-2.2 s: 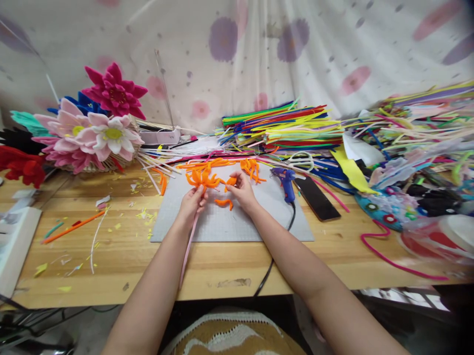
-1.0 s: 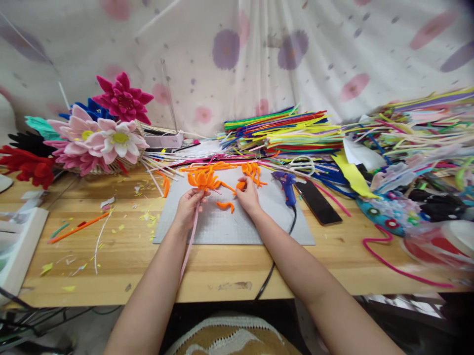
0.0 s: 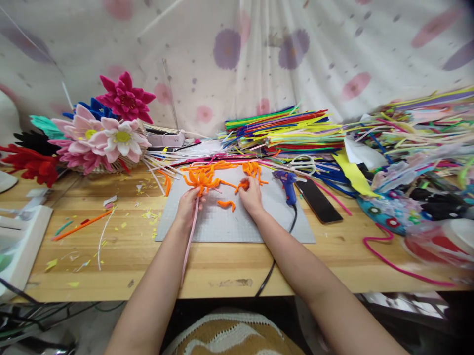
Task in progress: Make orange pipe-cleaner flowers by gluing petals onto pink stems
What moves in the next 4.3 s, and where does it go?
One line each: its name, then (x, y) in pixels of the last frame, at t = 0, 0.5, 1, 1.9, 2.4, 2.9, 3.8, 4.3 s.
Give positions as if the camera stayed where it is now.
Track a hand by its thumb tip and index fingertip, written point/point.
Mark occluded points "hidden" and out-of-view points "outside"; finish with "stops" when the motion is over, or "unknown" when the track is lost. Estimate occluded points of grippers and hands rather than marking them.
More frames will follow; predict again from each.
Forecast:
orange pipe-cleaner flower on pink stem: (203, 179) (203, 181) (197, 180) (198, 177) (193, 184) (190, 187) (203, 179) (201, 184)
left hand: (201, 187)/(204, 188) (203, 187)/(207, 188) (202, 185)/(205, 190) (194, 190)/(195, 191) (186, 195)/(186, 195) (183, 197)/(177, 202) (194, 187)/(195, 191) (195, 188)/(193, 194)
right hand: (243, 188)/(241, 182) (214, 184)/(208, 173) (209, 185)/(199, 174) (202, 191)/(207, 168) (200, 200)/(202, 185) (222, 187)/(224, 179) (229, 186)/(231, 182) (221, 191)/(221, 187)

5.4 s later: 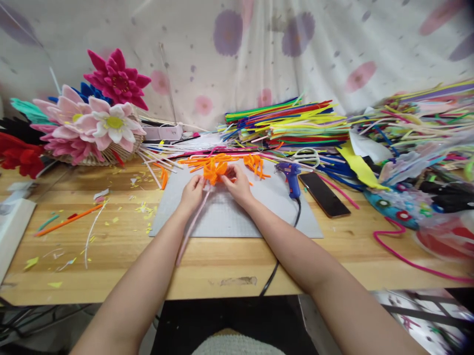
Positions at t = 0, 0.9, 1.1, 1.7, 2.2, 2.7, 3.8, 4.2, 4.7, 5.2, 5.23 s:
orange pipe-cleaner flower on pink stem: (215, 173) (225, 166) stops
blue hot glue gun: (291, 176) (291, 176) (291, 176) (291, 176) (291, 176) (291, 176) (247, 180) stops
orange pipe-cleaner petal: hidden (210, 184) (210, 183) (203, 183) (202, 180) (202, 178) (204, 182) stops
right hand: (222, 175)/(224, 171) (218, 179)/(212, 176) (214, 181)/(210, 179) (211, 184)/(213, 187) (215, 179)/(214, 179) (288, 191)/(303, 197) (238, 186)/(242, 189) stops

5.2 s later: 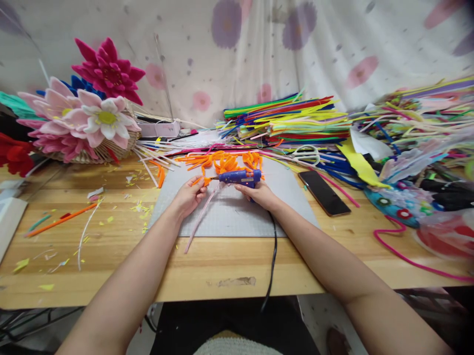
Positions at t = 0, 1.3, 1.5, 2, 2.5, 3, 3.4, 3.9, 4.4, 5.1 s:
right hand: (234, 186)/(241, 189) (238, 182)/(241, 186) (236, 185)/(239, 186) (236, 185)/(238, 186) (234, 186)/(238, 185) stops

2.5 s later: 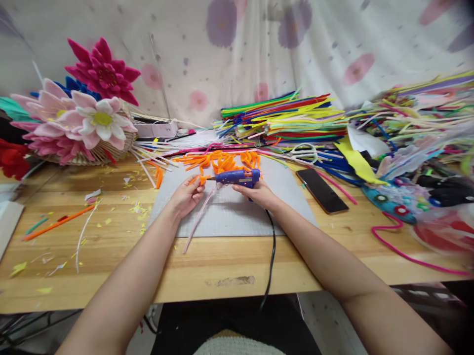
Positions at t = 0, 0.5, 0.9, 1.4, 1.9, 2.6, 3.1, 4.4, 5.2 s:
blue hot glue gun: (241, 177) (242, 177) (242, 176) (241, 177) (243, 177) (245, 175) (246, 175) (287, 165) (287, 170)
left hand: (204, 179)/(201, 178) (203, 178)/(201, 178) (203, 178)/(201, 178) (205, 179)/(202, 179) (204, 179)/(201, 179) (205, 180)/(202, 179) (204, 179)/(201, 179) (191, 175)/(191, 175) (194, 182)/(188, 178)
right hand: (232, 186)/(236, 185) (232, 185)/(235, 183) (233, 185)/(235, 184) (231, 186)/(233, 184) (233, 186)/(233, 180) (234, 184)/(235, 182) (235, 184)/(236, 181) (278, 169)/(284, 172) (218, 173)/(218, 177)

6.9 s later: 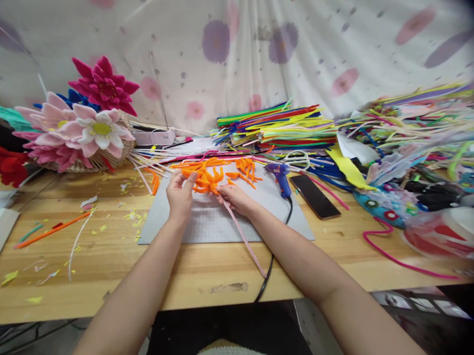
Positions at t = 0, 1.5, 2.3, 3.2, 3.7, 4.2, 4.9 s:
left hand: (195, 172)/(194, 176) (207, 184)/(202, 185) (206, 184)/(202, 186) (207, 186)/(185, 175) (207, 187)/(200, 172) (210, 187)/(191, 175) (216, 183)/(221, 187)

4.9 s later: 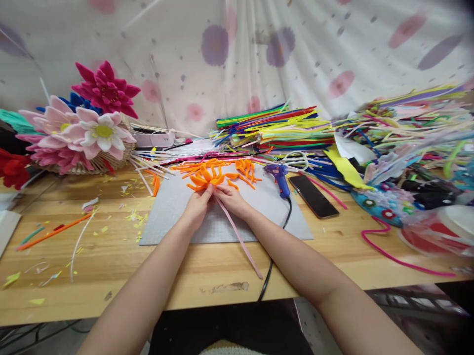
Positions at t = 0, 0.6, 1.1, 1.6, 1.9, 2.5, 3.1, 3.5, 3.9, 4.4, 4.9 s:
orange pipe-cleaner flower on pink stem: (207, 178) (197, 177) (202, 179) (203, 181) (207, 182) (206, 183) (211, 187) (207, 185) (206, 182) stops
left hand: (215, 183)/(220, 187) (208, 184)/(205, 189) unknown
right hand: (210, 189)/(214, 197) (211, 186)/(215, 173) (213, 188)/(213, 187) (212, 183)/(214, 182) (215, 182)/(217, 179) (213, 184)/(218, 181) (215, 182)/(220, 182) (213, 190)/(215, 188) (214, 187)/(214, 187) (215, 187)/(214, 186) (216, 187)/(217, 180)

